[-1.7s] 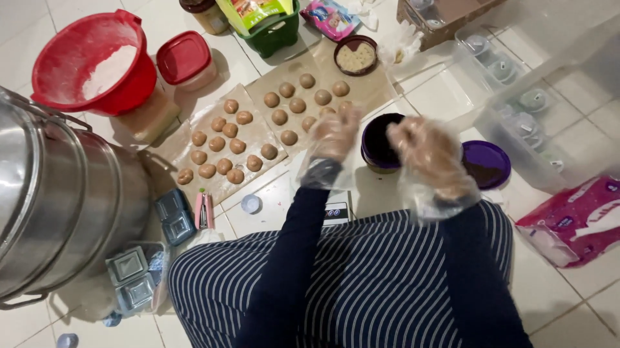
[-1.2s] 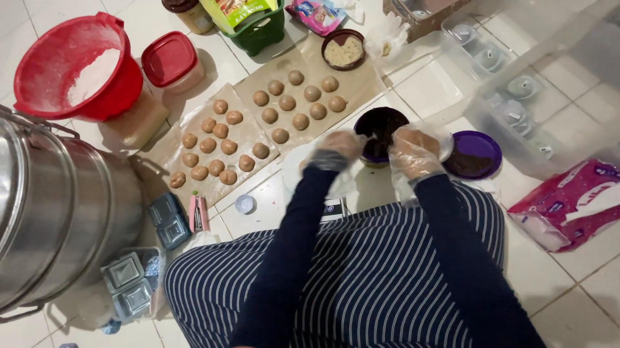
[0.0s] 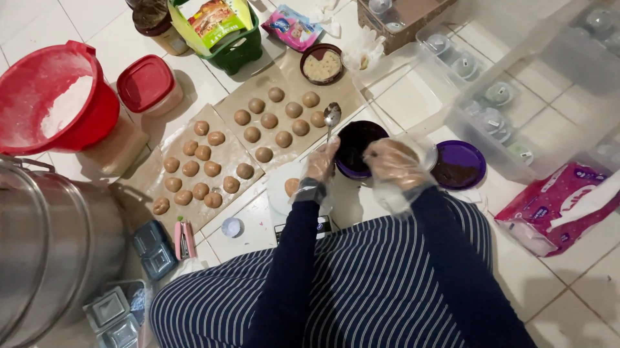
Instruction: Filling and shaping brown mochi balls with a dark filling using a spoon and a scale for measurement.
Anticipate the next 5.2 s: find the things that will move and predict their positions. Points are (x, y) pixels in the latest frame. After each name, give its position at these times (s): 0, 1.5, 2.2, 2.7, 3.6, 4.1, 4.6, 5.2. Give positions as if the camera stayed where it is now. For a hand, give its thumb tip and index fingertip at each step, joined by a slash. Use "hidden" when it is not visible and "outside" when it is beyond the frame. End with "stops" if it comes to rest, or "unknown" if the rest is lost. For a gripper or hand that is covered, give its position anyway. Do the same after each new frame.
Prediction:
metal spoon with dark-smeared bowl: (330, 126) (345, 123) (308, 130) (265, 193) (285, 201) (282, 200) (324, 157) hidden
metal scooping spoon: hidden (376, 180) (368, 165) (311, 189) (310, 198) (290, 207) (365, 147) hidden
left hand: (338, 137)/(336, 149) (361, 148)/(349, 150) (306, 143)/(309, 155) (257, 210)/(255, 215) (276, 211)/(265, 223) (274, 203)/(264, 218) (306, 175)/(311, 168) (305, 152)/(307, 154)
right hand: (365, 167)/(367, 170) (398, 183)/(389, 179) (388, 180)/(381, 170) (323, 194)/(325, 192) (322, 200)/(326, 198) (320, 189)/(336, 203) (379, 158)/(376, 150) (372, 159)/(375, 162)

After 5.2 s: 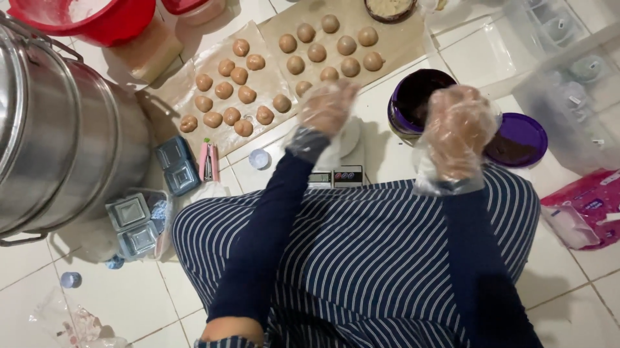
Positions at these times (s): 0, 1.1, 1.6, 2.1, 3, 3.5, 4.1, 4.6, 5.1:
brown mochi dough piece: hidden (331, 130) (326, 137) (328, 134) (320, 142) stops
left hand: (360, 89)/(357, 93) (326, 122)/(315, 133) (315, 135)/(315, 124) (302, 129)/(305, 112) (319, 122)/(324, 125) (319, 126)/(336, 141) (322, 120)/(341, 140) (275, 125)/(324, 112) (310, 125)/(328, 141)
right hand: (422, 115)/(423, 119) (342, 127)/(344, 125) (336, 138)/(344, 129) (352, 129)/(355, 123) (306, 153)/(314, 135) (317, 148)/(317, 138) (310, 154)/(316, 140) (300, 149)/(301, 134) (309, 144)/(309, 125)

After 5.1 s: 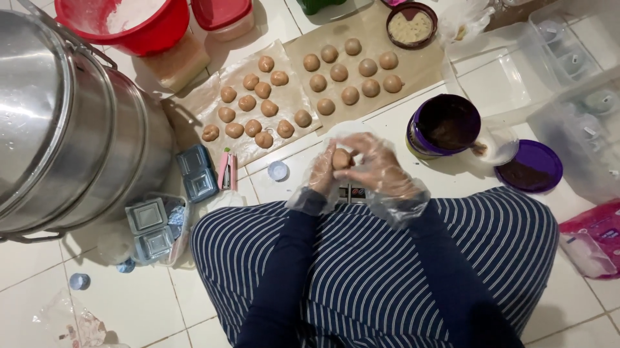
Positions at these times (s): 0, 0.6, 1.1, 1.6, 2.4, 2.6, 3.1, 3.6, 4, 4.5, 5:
brown mochi dough piece: (341, 159) (341, 159) (340, 164) (342, 157) (338, 154) (341, 157) (345, 156) (339, 157) (349, 149) (329, 154) (309, 142)
left hand: (335, 139)/(350, 156) (338, 135)/(355, 152) (326, 132)/(349, 155) (344, 128)/(358, 138) (331, 131)/(348, 148) (334, 137)/(347, 153) (345, 136)/(351, 140) (334, 133)/(351, 152) (314, 132)/(360, 147) (324, 138)/(340, 139) (264, 137)/(302, 116)
right hand: (337, 158)/(338, 139) (344, 154)/(345, 149) (334, 166)/(335, 155) (337, 157)/(337, 149) (338, 162)/(339, 146) (344, 154)/(341, 148) (347, 152)/(347, 146) (338, 157)/(338, 142) (343, 155)/(348, 138) (364, 139)/(360, 121) (335, 165)/(333, 133)

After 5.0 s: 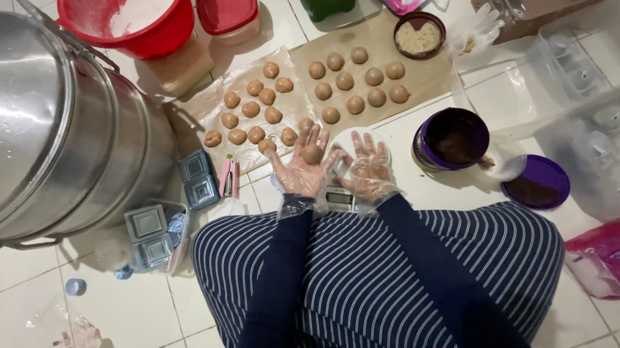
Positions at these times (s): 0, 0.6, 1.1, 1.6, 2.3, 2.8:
brown mochi dough piece: (312, 154) (323, 143) (295, 102) stops
left hand: (266, 148)/(306, 127) (261, 134)/(302, 112) (277, 106)/(229, 92) (297, 115)/(258, 83) (352, 127)/(335, 74) (298, 103)/(342, 128)
right hand: (337, 176)/(336, 144) (313, 153)/(313, 127) (291, 118)/(290, 100) (253, 182)/(265, 143) (297, 229)/(285, 239) (344, 95)/(383, 36)

